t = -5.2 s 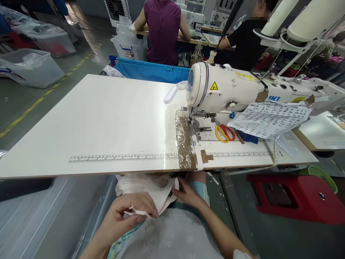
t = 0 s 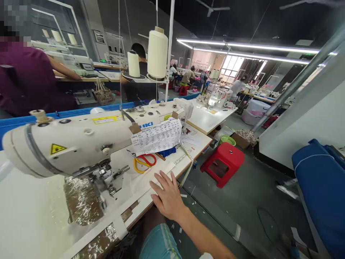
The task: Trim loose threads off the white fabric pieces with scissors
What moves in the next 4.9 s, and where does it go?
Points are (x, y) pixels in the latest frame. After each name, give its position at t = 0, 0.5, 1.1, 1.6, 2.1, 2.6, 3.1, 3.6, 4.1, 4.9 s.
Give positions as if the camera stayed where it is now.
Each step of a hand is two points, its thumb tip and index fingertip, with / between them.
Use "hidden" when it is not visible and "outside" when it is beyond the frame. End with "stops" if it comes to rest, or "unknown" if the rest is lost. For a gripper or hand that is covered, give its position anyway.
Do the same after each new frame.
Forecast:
long white fabric piece: (102, 219) (103, 215) outside outside outside outside outside outside outside outside
right hand: (153, 195)/(150, 183) (157, 184)/(155, 175) (141, 199)/(142, 202) outside outside outside outside outside outside outside

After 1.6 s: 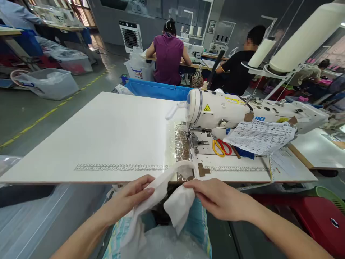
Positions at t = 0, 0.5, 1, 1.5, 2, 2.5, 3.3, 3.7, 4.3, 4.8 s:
long white fabric piece: (164, 183) (160, 197) (162, 194) (162, 194) (166, 196) (169, 197) (170, 186) (167, 192) (164, 197) (162, 199)
left hand: (157, 186)/(156, 191) (170, 182)/(161, 189) (170, 177)/(162, 188) (169, 181)/(164, 189) (170, 181)/(164, 189) (172, 182)/(166, 190) (160, 179)/(161, 182) (148, 194)/(146, 195) (128, 194)/(124, 205) (129, 190)/(120, 199)
right hand: (198, 192)/(184, 188) (175, 194)/(181, 197) (172, 179)/(177, 182) (171, 179)/(175, 181) (169, 179)/(174, 179) (172, 184)/(176, 184) (181, 173)/(188, 178) (186, 180)/(193, 187) (191, 196)/(191, 202) (190, 195)/(181, 201)

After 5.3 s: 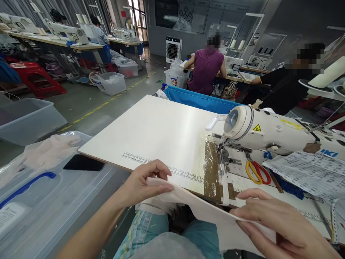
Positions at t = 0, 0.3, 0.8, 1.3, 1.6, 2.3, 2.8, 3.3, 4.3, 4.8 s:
red and yellow handled scissors: (256, 169) (256, 169) (256, 169) (256, 169) (256, 169) (255, 192) (231, 208) (232, 207) (230, 208) (226, 211)
long white fabric piece: (202, 207) (206, 214) (215, 202) (207, 197) (196, 200) (194, 198) (193, 208) (196, 205) (195, 207) (196, 212)
left hand: (170, 187)/(170, 178) (175, 196)/(177, 194) (178, 182)/(174, 181) (178, 164)/(174, 171) (187, 167)/(183, 173) (201, 194)/(206, 197) (204, 198)/(196, 202) (205, 198)/(197, 203) (204, 199)/(195, 204) (207, 203)/(200, 208)
right hand: (240, 220)/(235, 224) (249, 226)/(238, 217) unknown

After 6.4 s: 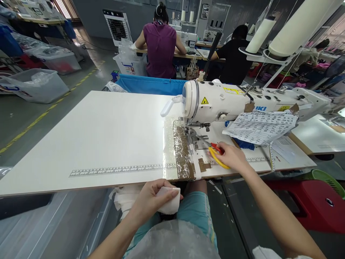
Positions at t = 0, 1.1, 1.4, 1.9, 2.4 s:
red and yellow handled scissors: (211, 147) (217, 141) stops
long white fabric piece: (170, 200) (174, 214) (180, 213) (168, 163) (161, 165)
left hand: (179, 189)/(174, 196) (167, 213)/(168, 210) (182, 209)/(182, 217) (89, 156)/(104, 150) (69, 171)/(76, 158)
right hand: (208, 152)/(217, 154) (174, 212)/(177, 213) (178, 222)/(183, 223) (237, 165)/(228, 159) (236, 166)/(226, 154)

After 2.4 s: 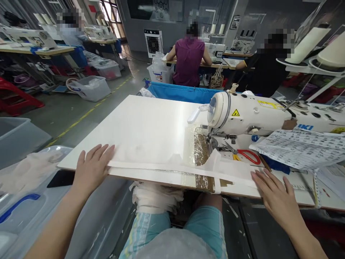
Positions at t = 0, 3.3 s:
long white fabric piece: (181, 169) (196, 171)
right hand: (263, 188)/(252, 171) (245, 195)/(248, 183)

